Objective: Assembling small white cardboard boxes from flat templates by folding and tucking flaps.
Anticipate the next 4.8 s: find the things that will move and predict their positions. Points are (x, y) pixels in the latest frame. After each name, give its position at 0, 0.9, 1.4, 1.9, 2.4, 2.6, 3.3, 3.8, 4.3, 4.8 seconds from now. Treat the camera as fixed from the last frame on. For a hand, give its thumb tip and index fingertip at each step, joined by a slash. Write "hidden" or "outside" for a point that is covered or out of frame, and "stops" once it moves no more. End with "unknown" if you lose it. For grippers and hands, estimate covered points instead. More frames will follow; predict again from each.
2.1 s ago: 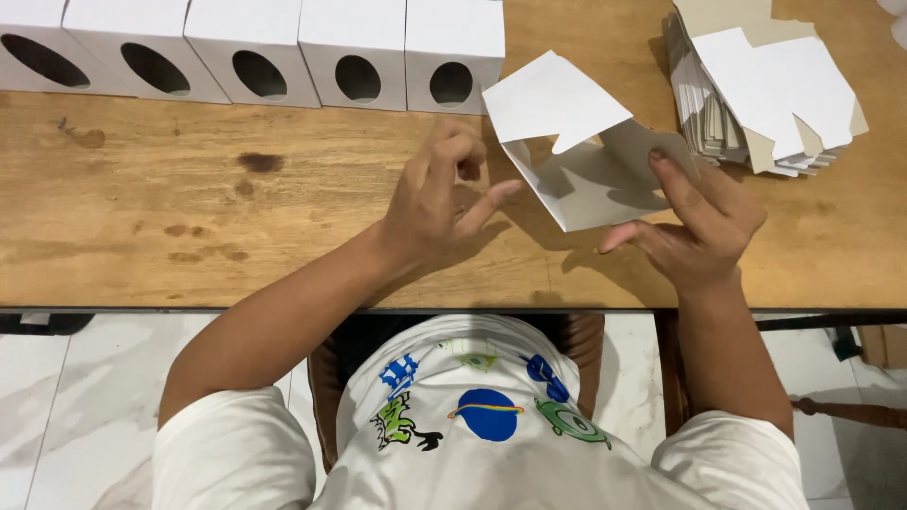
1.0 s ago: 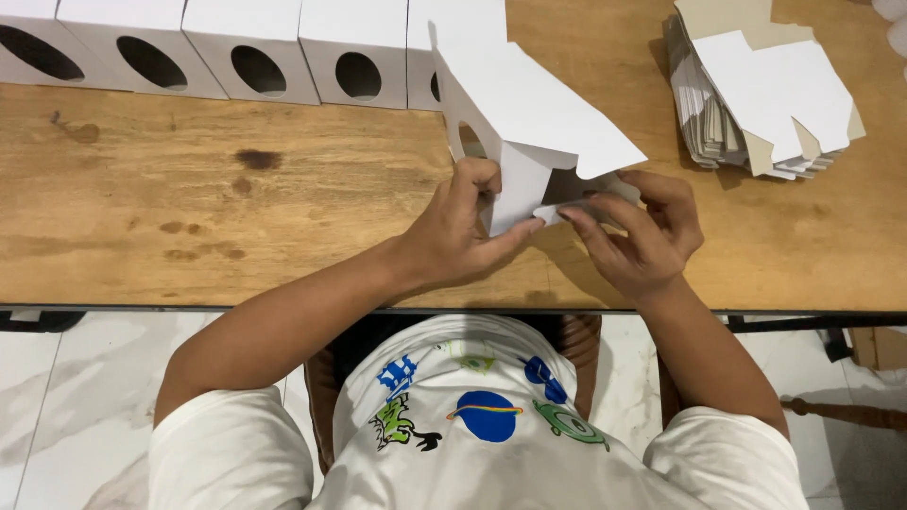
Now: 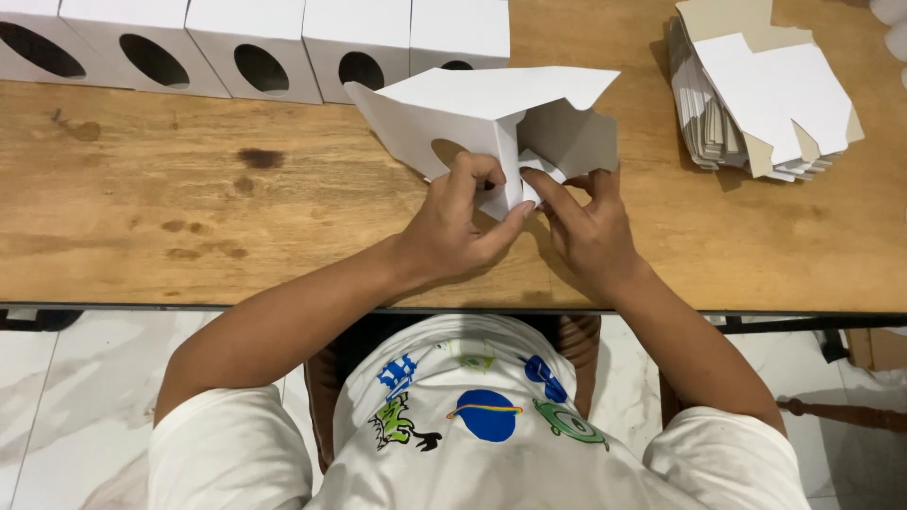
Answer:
white cardboard box with oval window: (496, 133) (535, 157) (539, 145) (536, 168) (596, 165) (584, 180) (561, 168) (552, 175) (548, 177) (567, 169)
left hand: (525, 206)/(498, 183) (546, 263)/(542, 243) (538, 238)/(527, 236) (551, 269)/(578, 244) (523, 183)/(491, 188) (547, 203)/(511, 201) (520, 193)/(489, 175) (510, 179)/(482, 169) (517, 184)/(483, 181) (530, 179)/(500, 168)
right hand: (549, 197)/(532, 176) (564, 230)/(562, 220) (589, 195)/(589, 185) (641, 160)/(643, 162) (674, 182)/(672, 189) (628, 172)/(624, 196) (541, 209)/(535, 219) (542, 207)/(537, 217) (565, 196)/(560, 204) (618, 175)/(622, 181)

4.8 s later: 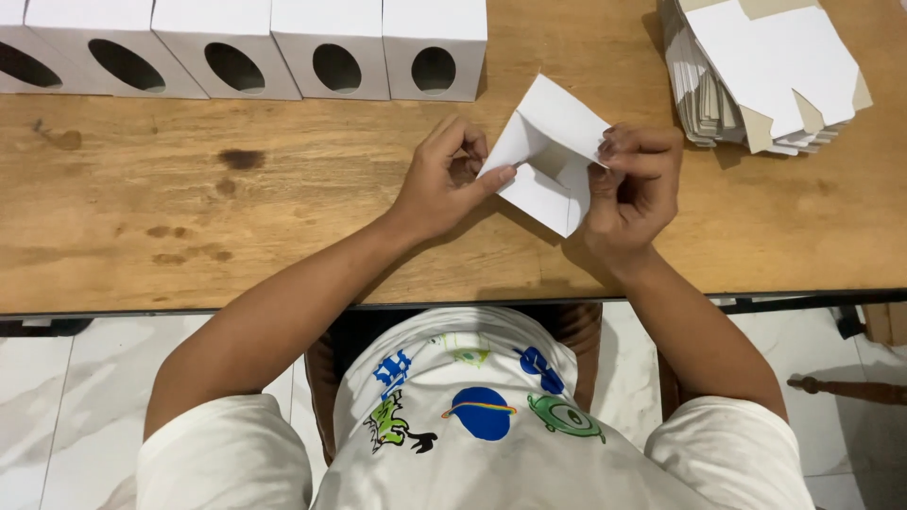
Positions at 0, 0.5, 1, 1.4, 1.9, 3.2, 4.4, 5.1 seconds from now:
white cardboard box with oval window: (547, 156) (548, 148) (520, 124) (541, 116) (523, 126) (520, 127) (510, 116) (518, 131)
left hand: (512, 168)/(481, 158) (500, 153)/(488, 152) (479, 145)/(466, 96) (510, 177)/(507, 124) (521, 187)/(500, 163) (515, 183)/(496, 172) (497, 172)/(480, 161) (508, 189)/(480, 177)
right hand: (598, 160)/(604, 166) (593, 156)/(595, 117) (610, 216)/(574, 127) (555, 175)/(605, 156) (541, 157)/(588, 161) (534, 148)/(582, 156) (550, 151)/(567, 142) (540, 159)/(570, 133)

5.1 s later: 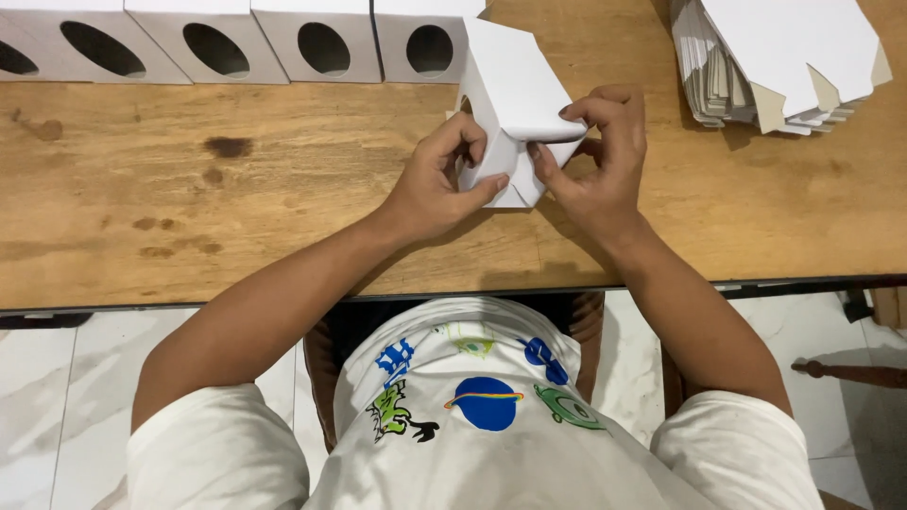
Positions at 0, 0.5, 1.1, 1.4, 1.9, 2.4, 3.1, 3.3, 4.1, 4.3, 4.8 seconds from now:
white cardboard box with oval window: (513, 113) (507, 114) (514, 102) (521, 95) (518, 98) (525, 104) (516, 116) (514, 120) (510, 109) (519, 117) (503, 112)
left hand: (504, 175)/(473, 163) (497, 172)/(458, 147) (500, 161)/(465, 153) (510, 155)/(489, 131) (517, 146)/(523, 114) (485, 107)/(488, 81) (493, 159)/(493, 137) (497, 155)/(496, 149) (473, 156)/(460, 156) (495, 211)/(482, 191) (492, 175)/(489, 159)
right hand: (536, 143)/(568, 114) (534, 162)/(551, 108) (539, 148)/(541, 137) (551, 140)/(562, 124) (533, 138)/(535, 125) (543, 141)/(588, 57) (514, 167)/(514, 147) (519, 160)/(516, 152) (555, 162)/(563, 112) (532, 172)/(536, 155) (529, 155)/(550, 113)

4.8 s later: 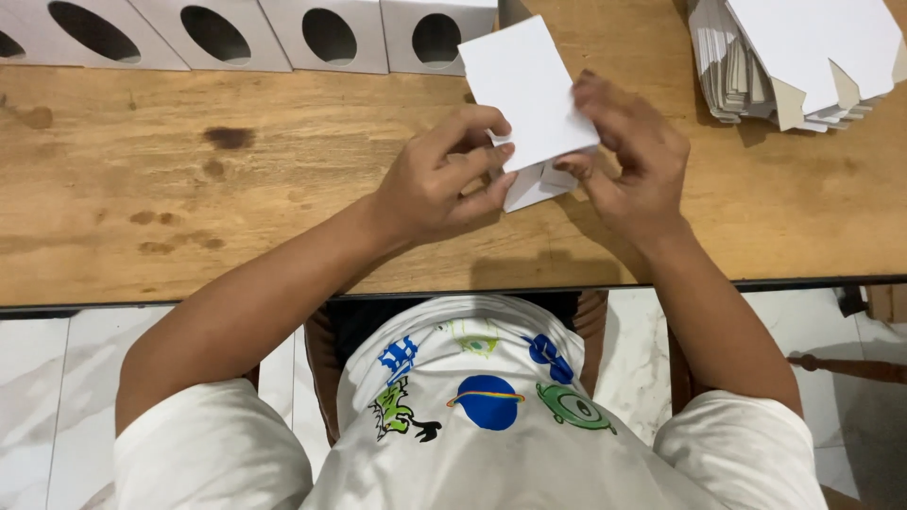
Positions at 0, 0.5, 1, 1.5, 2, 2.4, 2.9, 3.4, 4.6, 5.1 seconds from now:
white cardboard box with oval window: (527, 108) (542, 109) (517, 103) (546, 136) (549, 116) (552, 111) (574, 106) (556, 105) (554, 97) (541, 106)
left hand: (513, 173)/(510, 156) (503, 164)/(490, 157) (477, 150)/(460, 42) (510, 177)/(507, 171) (525, 191)/(516, 141) (500, 191)/(512, 142) (554, 172)/(531, 142) (540, 177)/(525, 161) (540, 160)/(526, 158) (478, 88)/(467, 33)
right hand: (552, 153)/(576, 110) (572, 174)/(585, 134) (553, 168)/(562, 151) (558, 224)/(563, 204) (519, 199)/(560, 144) (533, 179)/(550, 133) (574, 158)/(564, 118) (569, 152)/(571, 143) (592, 128)/(583, 146) (539, 202)/(573, 126)

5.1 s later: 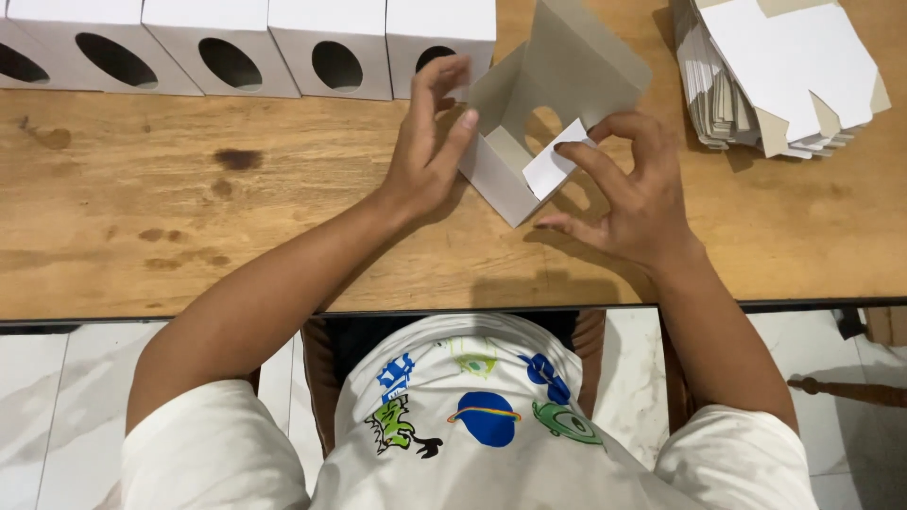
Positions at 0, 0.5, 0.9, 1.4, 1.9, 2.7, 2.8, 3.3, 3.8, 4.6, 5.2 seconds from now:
white cardboard box with oval window: (533, 130) (537, 128) (553, 122) (536, 124) (527, 124) (537, 128) (541, 128) (528, 122) (529, 131) (531, 195) (552, 226)
left hand: (474, 113)/(463, 62) (476, 109)/(454, 96) (500, 132)/(491, 87) (511, 143)/(524, 144) (520, 166)/(506, 164) (529, 183)/(513, 149) (531, 187)/(512, 153) (521, 162)/(506, 145) (516, 163)/(510, 145) (506, 158)/(516, 160) (482, 247)/(519, 194)
right hand: (532, 221)/(564, 149) (541, 190)/(574, 124) (584, 187)/(596, 106) (564, 177)/(566, 163) (537, 178)/(534, 170) (530, 184)/(531, 187) (538, 185)/(536, 200) (536, 186)/(540, 173) (560, 179)/(571, 178) (574, 182)/(570, 175) (589, 190)/(569, 181)

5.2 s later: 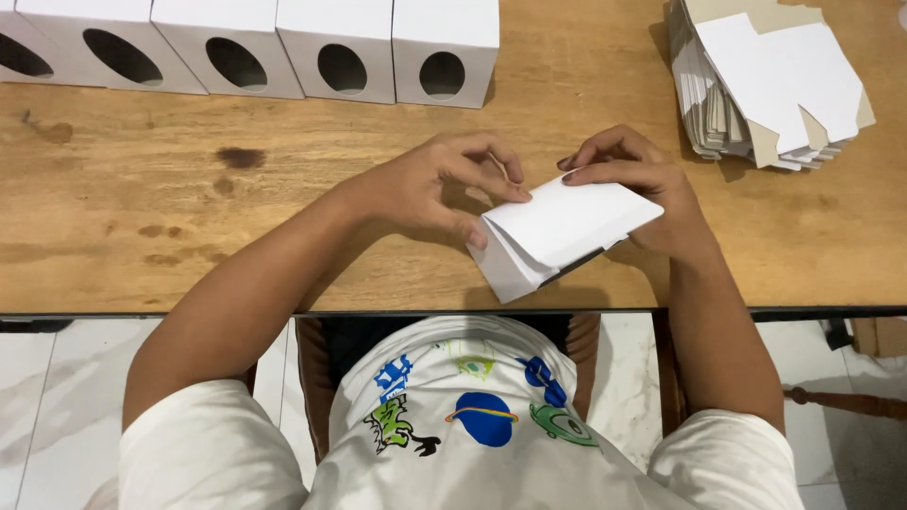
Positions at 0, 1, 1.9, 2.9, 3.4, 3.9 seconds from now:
white cardboard box with oval window: (553, 229) (514, 170) (519, 169) (516, 164) (532, 173) (526, 163)
left hand: (485, 248)/(521, 197) (519, 200)/(517, 178) (522, 198)/(522, 189) (493, 130)/(487, 86) (517, 214)/(530, 152) (520, 192)/(537, 171)
right hand: (588, 195)/(569, 186) (560, 187)/(557, 180) (553, 172)/(556, 172) (533, 217)/(536, 171) (552, 214)/(558, 163) (542, 194)/(542, 165)

